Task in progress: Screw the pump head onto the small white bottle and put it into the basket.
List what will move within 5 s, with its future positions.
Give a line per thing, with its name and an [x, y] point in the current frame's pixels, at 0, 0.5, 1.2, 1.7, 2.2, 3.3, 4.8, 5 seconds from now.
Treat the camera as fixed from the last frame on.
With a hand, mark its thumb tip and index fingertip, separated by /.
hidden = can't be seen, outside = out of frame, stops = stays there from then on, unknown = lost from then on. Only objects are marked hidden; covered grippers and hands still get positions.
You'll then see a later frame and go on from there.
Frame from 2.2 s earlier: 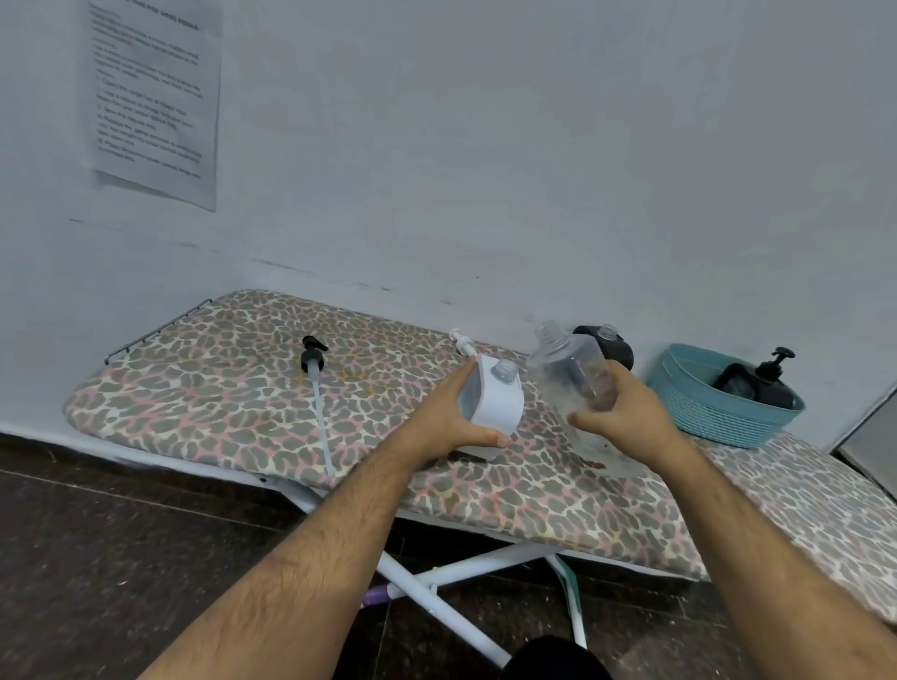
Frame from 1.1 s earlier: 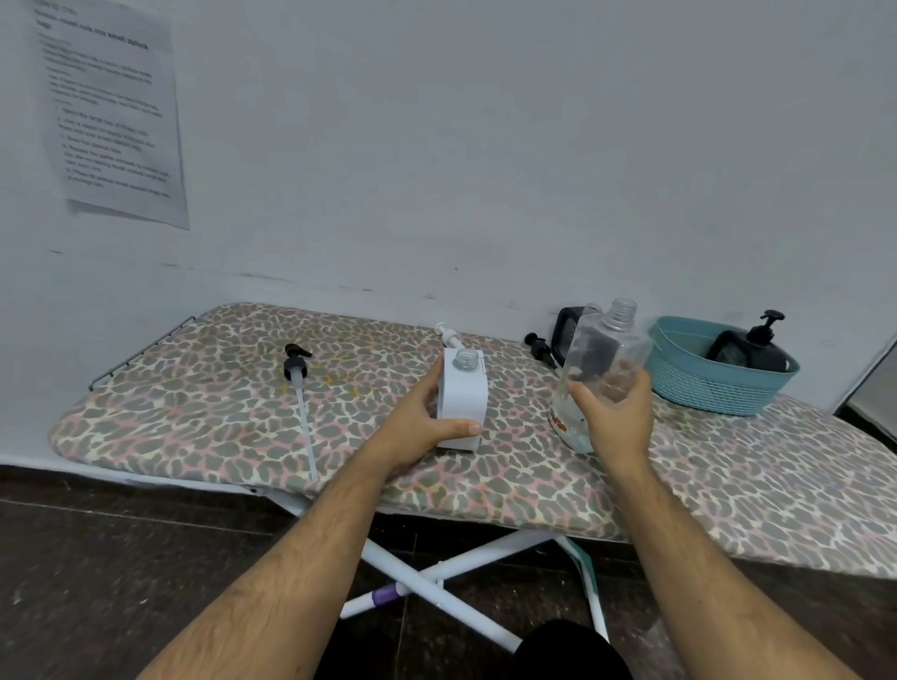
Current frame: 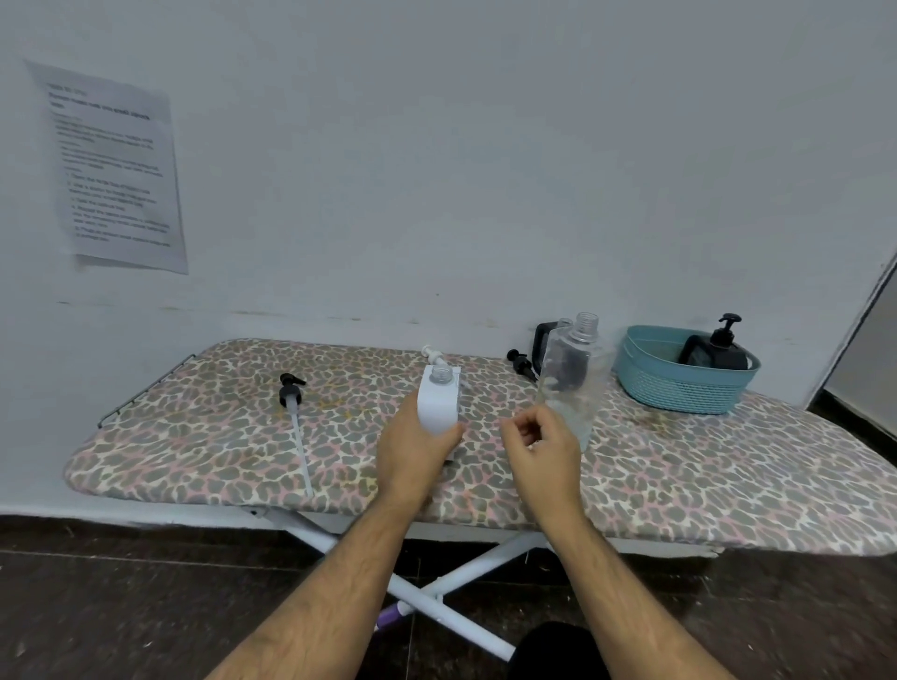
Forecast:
small white square bottle: [439, 401] [408, 400] [385, 385] [384, 386] [382, 386] [410, 418] stops
white pump head: [433, 355] [433, 355] [433, 355] [425, 345] [424, 350] [472, 354] [413, 363] [413, 364]
left hand: [462, 420]/[431, 391] [400, 412]/[391, 374] [393, 389]/[364, 362] [390, 395]/[360, 368] [389, 396]/[359, 370] [414, 424]/[392, 391] stops
right hand: [504, 419]/[511, 433] [475, 423]/[480, 431] [442, 351]/[447, 352] [418, 344]/[435, 357] [422, 363]/[437, 366] [460, 368]/[463, 362] [401, 381]/[404, 370] [406, 375]/[406, 359]

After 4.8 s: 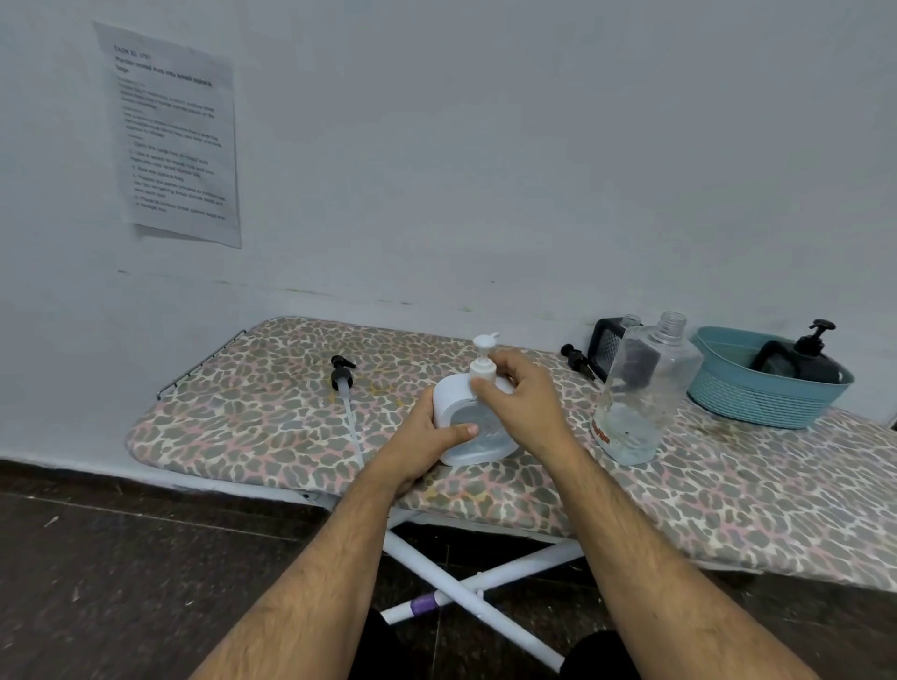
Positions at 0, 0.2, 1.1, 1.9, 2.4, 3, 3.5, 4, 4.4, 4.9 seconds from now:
left hand: [481, 429]/[464, 386] [483, 430]/[466, 386] [475, 391]/[467, 366] [477, 393]/[468, 367] [475, 391]/[467, 366] [478, 396]/[469, 365] [474, 397]/[464, 367] [477, 398]/[466, 368] [477, 397]/[467, 368] [465, 414]/[450, 382]
right hand: [474, 379]/[476, 367] [480, 373]/[479, 355] [484, 367]/[477, 362] [475, 377]/[475, 363] [474, 380]/[471, 372] [484, 377]/[473, 365] [487, 370]/[476, 360] [484, 372]/[473, 365] [478, 369]/[482, 363] [480, 373]/[478, 349]

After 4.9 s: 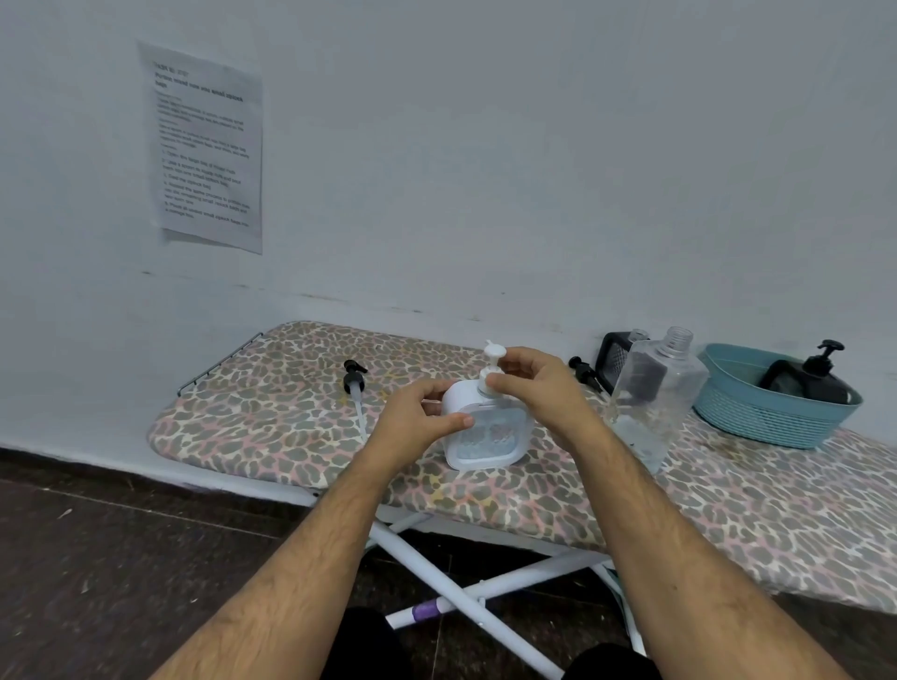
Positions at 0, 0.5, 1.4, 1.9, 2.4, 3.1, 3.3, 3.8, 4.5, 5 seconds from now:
right hand: [487, 379]/[487, 356] [485, 383]/[488, 361] [483, 385]/[483, 357] [487, 386]/[492, 350] [488, 382]/[492, 340] [492, 383]/[497, 327] [488, 381]/[492, 332] [483, 382]/[499, 345] [479, 377]/[495, 358] [515, 410]/[516, 368]

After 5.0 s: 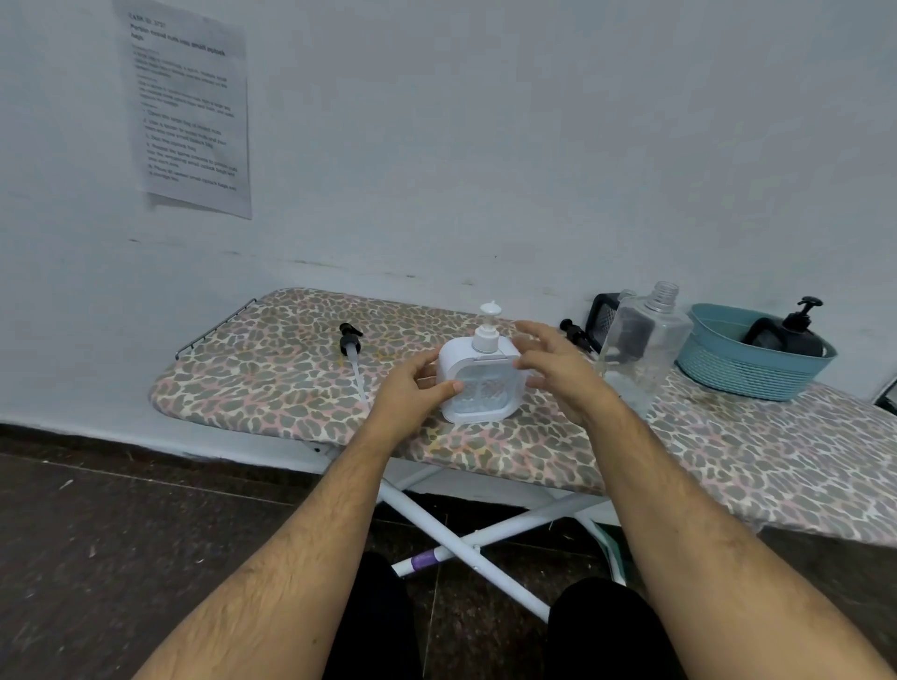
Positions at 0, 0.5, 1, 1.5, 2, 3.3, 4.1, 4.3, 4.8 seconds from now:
small white square bottle: [481, 380] [494, 379] [619, 376] [794, 392] [834, 346] [742, 326] [743, 329] [742, 328] [759, 332]
white pump head: [486, 329] [502, 327] [636, 304] [843, 317] [896, 295] [756, 295] [771, 305] stops
left hand: [461, 384]/[444, 348] [467, 377]/[462, 345] [575, 353]/[592, 334] [746, 350]/[775, 346] [761, 342]/[738, 323] [703, 375]/[718, 326] [698, 376]/[718, 326] [694, 376]/[717, 326] [747, 379]/[739, 332]
right hand: [511, 365]/[512, 326] [525, 386]/[522, 347] [658, 383]/[659, 337] [848, 401]/[840, 360] [860, 353]/[882, 340] [732, 330]/[760, 330] [759, 341]/[775, 324] [751, 335]/[768, 333] [809, 351]/[793, 350]

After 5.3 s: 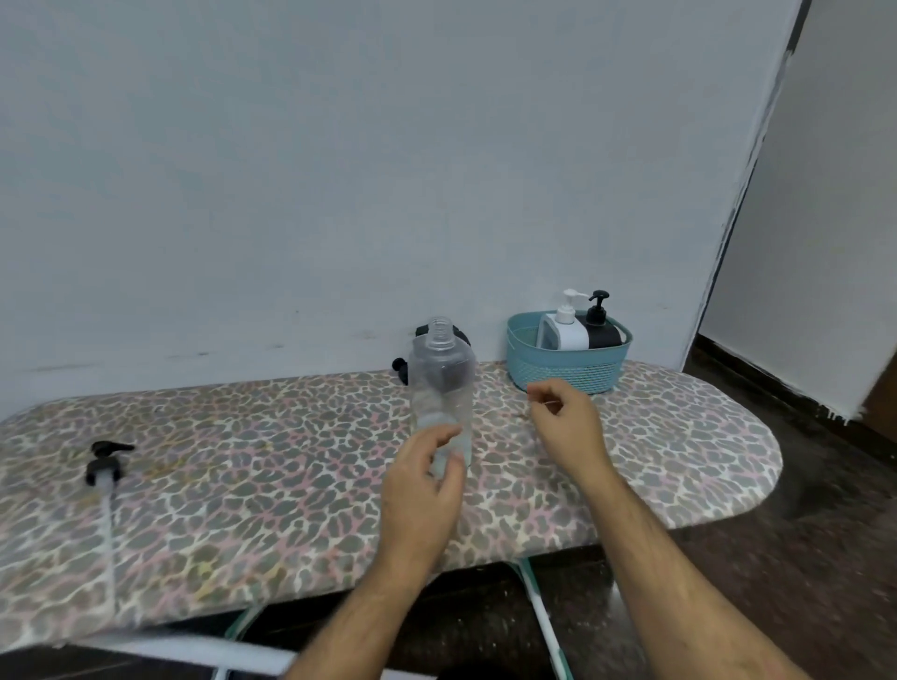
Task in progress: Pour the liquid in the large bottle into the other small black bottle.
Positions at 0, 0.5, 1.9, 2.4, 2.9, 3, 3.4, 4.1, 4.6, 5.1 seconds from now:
large clear plastic bottle: [442, 393] [437, 399] [481, 384] [489, 383] [469, 402] [445, 410] [397, 413] [375, 399] [376, 384] [369, 381]
small black square bottle: [451, 345] [451, 345] [433, 351] [356, 399] [299, 462] [296, 464] [281, 473] stops
left hand: [455, 449]/[461, 424] [350, 433]/[347, 409] [464, 365]/[415, 331] [383, 417]/[316, 358] [339, 487]/[261, 412] [337, 489]/[254, 413] [314, 498]/[248, 422] [309, 500]/[243, 423] stops
right hand: [532, 402]/[524, 386] [398, 437]/[473, 376] [453, 419]/[504, 379] [461, 414]/[508, 376] [440, 442]/[494, 385] [426, 454]/[468, 386] [409, 455]/[415, 382] [410, 434]/[382, 368] [415, 412]/[375, 352] [411, 400]/[367, 344]

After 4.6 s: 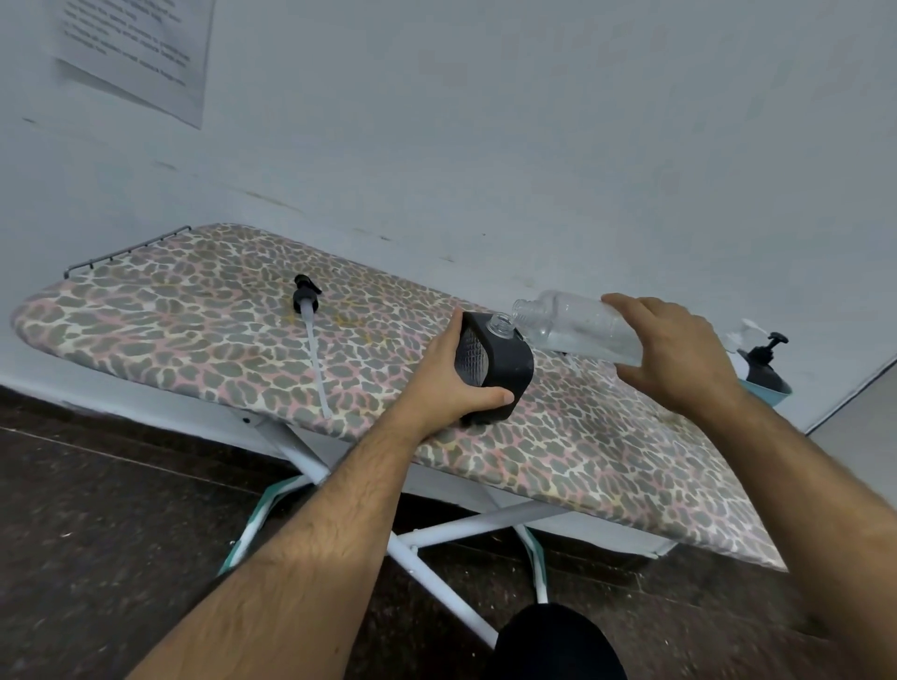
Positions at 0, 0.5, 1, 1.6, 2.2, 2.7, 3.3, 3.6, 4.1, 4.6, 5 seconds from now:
right hand: [614, 367]/[606, 300] [618, 355]/[605, 289] [622, 349]/[610, 283] [619, 344]/[605, 281] [625, 340]/[607, 277] stops

